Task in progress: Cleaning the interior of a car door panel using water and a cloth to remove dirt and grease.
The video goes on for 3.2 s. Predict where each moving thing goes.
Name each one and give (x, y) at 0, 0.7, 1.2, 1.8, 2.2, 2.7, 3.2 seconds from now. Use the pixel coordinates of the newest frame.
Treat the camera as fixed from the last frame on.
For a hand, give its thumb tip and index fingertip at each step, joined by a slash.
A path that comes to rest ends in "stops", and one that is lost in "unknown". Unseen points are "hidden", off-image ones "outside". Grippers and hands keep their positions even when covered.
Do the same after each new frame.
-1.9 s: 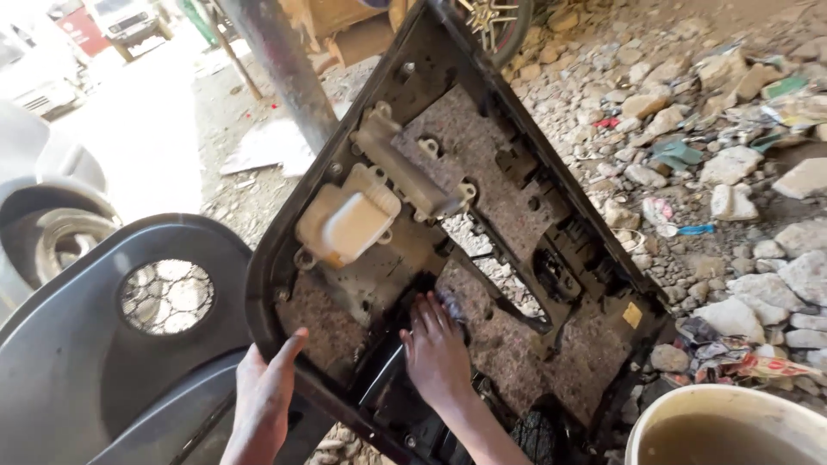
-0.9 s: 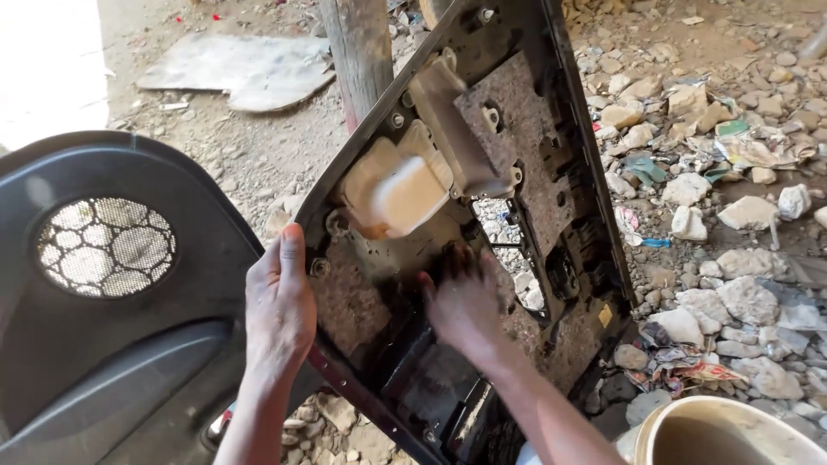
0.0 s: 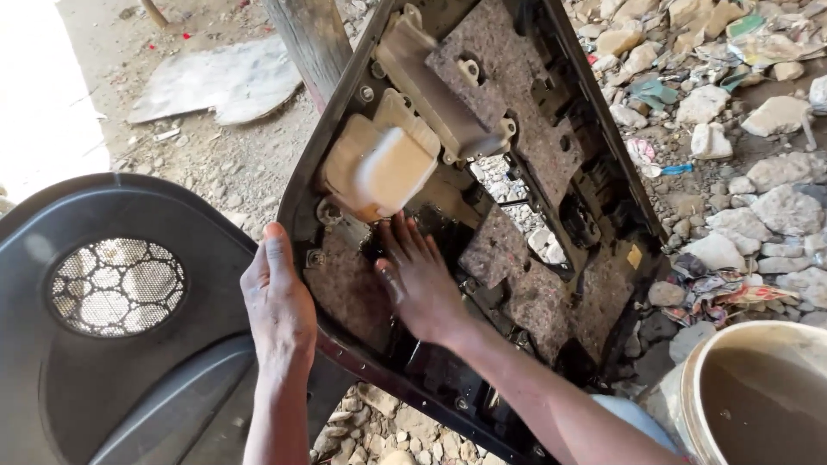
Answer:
dark wet cloth: (416, 232) (396, 235) (406, 225) (430, 220) (475, 228) (429, 211) (422, 221)
left hand: (270, 224)/(300, 219) (265, 233)/(298, 238) (269, 239)/(302, 251) (270, 228)/(288, 266) (272, 223)/(270, 279) (314, 234)/(315, 241) (303, 233)/(309, 242)
right hand: (372, 266)/(382, 226) (369, 255)/(395, 213) (383, 241)/(413, 209) (424, 223)/(430, 191) (478, 201)/(473, 188) (408, 222)/(423, 174) (406, 237)/(417, 166)

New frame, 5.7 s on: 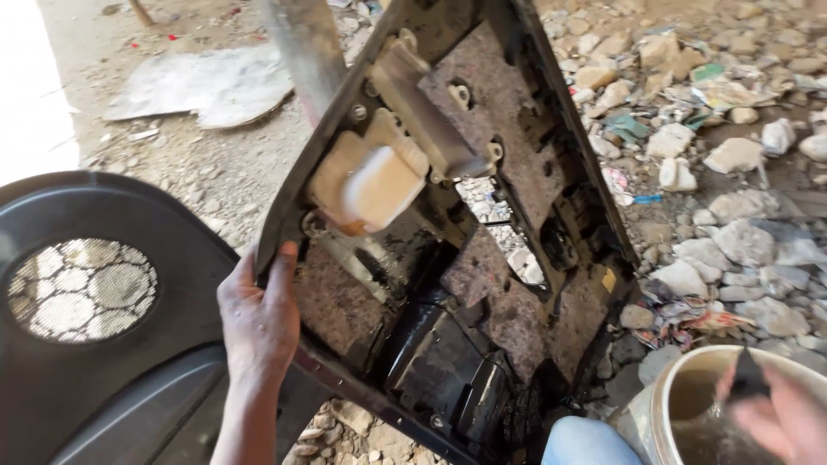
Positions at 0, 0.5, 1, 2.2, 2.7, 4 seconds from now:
black car door panel with felt padding: (452, 232) (468, 219) (469, 222) (469, 223) (465, 223) (459, 228)
dark wet cloth: (747, 380) (388, 246) (391, 249) (403, 248) (398, 246) (426, 242)
left hand: (287, 245)/(296, 247) (299, 238)/(305, 241) (304, 237)/(311, 241) (305, 236)/(311, 229) (303, 236)/(313, 239) (298, 238)/(305, 238)
right hand: (735, 371)/(723, 360) (388, 238)/(421, 196) (399, 258)/(426, 204) (374, 266)/(390, 228) (391, 231)/(440, 224) (404, 229)/(439, 217)

